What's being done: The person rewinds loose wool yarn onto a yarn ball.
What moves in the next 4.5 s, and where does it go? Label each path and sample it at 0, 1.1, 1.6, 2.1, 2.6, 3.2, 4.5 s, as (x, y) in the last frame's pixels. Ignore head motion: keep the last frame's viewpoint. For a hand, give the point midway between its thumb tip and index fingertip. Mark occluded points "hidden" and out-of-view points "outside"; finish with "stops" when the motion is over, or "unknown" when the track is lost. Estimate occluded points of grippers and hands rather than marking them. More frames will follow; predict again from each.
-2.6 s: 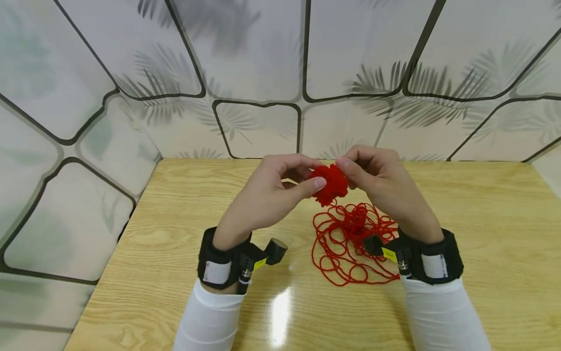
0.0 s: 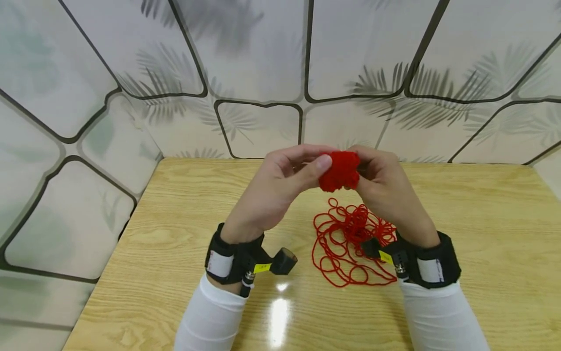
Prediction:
red yarn ball: (339, 171) (327, 189) (316, 153) (320, 158) (328, 201) (316, 156) (322, 195)
left hand: (330, 157) (336, 178) (313, 144) (315, 147) (329, 190) (309, 145) (322, 177)
right hand: (336, 169) (338, 170) (332, 181) (329, 181) (335, 177) (337, 180) (338, 181)

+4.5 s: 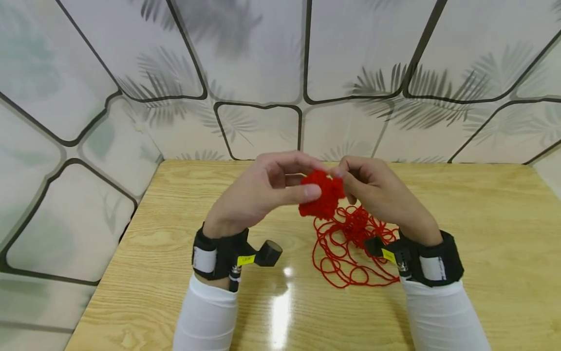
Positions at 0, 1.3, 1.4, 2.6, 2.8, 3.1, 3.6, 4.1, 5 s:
red yarn ball: (321, 195) (310, 153) (313, 155) (306, 148) (308, 147) (320, 171) (320, 178) (311, 147) (324, 198)
left hand: (321, 178) (304, 144) (306, 145) (300, 140) (301, 139) (316, 162) (320, 170) (305, 138) (323, 188)
right hand: (338, 181) (327, 195) (325, 194) (323, 189) (323, 187) (330, 180) (337, 175) (317, 189) (332, 186)

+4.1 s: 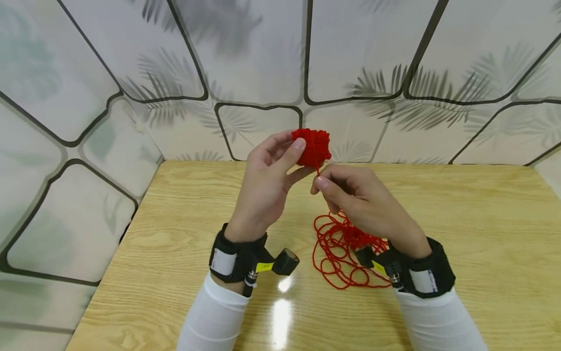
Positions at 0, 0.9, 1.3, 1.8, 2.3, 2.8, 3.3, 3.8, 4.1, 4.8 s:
red yarn ball: (311, 148) (324, 200) (313, 174) (312, 149) (315, 162) (321, 184) (321, 161) (316, 164) (331, 187) (316, 177)
left hand: (305, 139) (323, 189) (317, 163) (303, 141) (316, 157) (328, 180) (317, 153) (315, 149) (331, 176) (324, 167)
right hand: (317, 190) (333, 187) (328, 181) (321, 189) (331, 182) (333, 176) (333, 179) (332, 182) (330, 180) (326, 171)

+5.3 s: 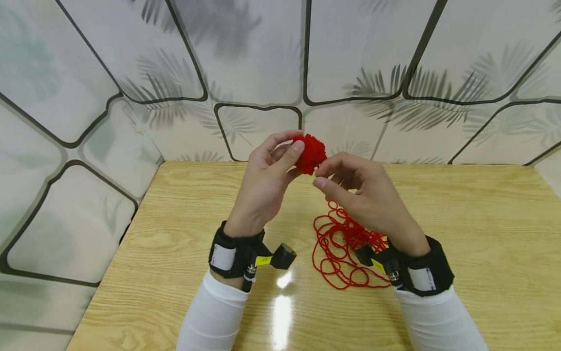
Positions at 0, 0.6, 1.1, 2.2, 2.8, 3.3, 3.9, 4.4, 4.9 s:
red yarn ball: (309, 154) (317, 163) (311, 180) (316, 189) (306, 162) (325, 190) (311, 166) (309, 155) (311, 145)
left hand: (303, 139) (321, 154) (322, 173) (325, 183) (307, 151) (328, 177) (313, 154) (307, 149) (304, 143)
right hand: (318, 181) (327, 174) (332, 171) (330, 176) (333, 184) (333, 172) (325, 186) (325, 197) (319, 195)

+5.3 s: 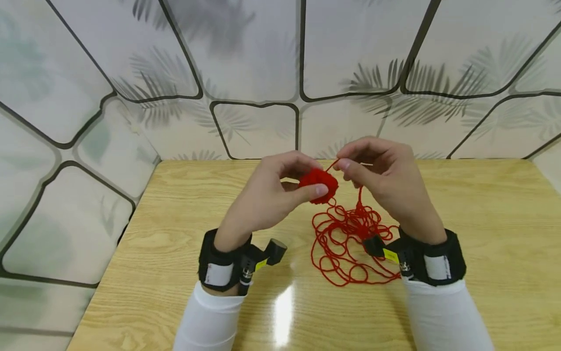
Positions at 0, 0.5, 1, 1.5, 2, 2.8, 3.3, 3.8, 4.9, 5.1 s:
red yarn ball: (318, 185) (305, 144) (315, 180) (309, 150) (317, 165) (321, 196) (293, 141) (316, 191) (313, 155) (308, 157)
left hand: (323, 176) (301, 140) (318, 175) (302, 148) (315, 163) (317, 187) (281, 134) (312, 169) (309, 148) (307, 150)
right hand: (337, 167) (315, 188) (333, 174) (320, 178) (329, 172) (326, 176) (316, 179) (330, 160) (321, 176) (317, 181)

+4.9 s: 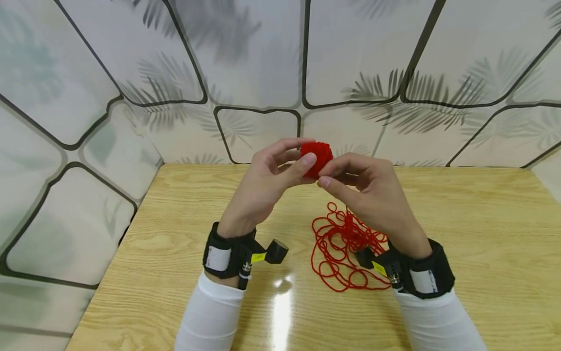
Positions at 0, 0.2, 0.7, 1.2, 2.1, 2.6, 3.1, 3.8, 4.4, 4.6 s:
red yarn ball: (316, 160) (311, 162) (315, 163) (321, 169) (243, 130) (221, 145) (271, 214) (280, 144) (290, 147) (311, 174)
left hand: (312, 152) (309, 154) (311, 151) (315, 161) (243, 132) (227, 141) (274, 209) (270, 143) (287, 144) (310, 170)
right hand: (322, 180) (319, 185) (335, 168) (334, 167) (327, 188) (373, 178) (409, 145) (363, 171) (359, 204) (370, 180)

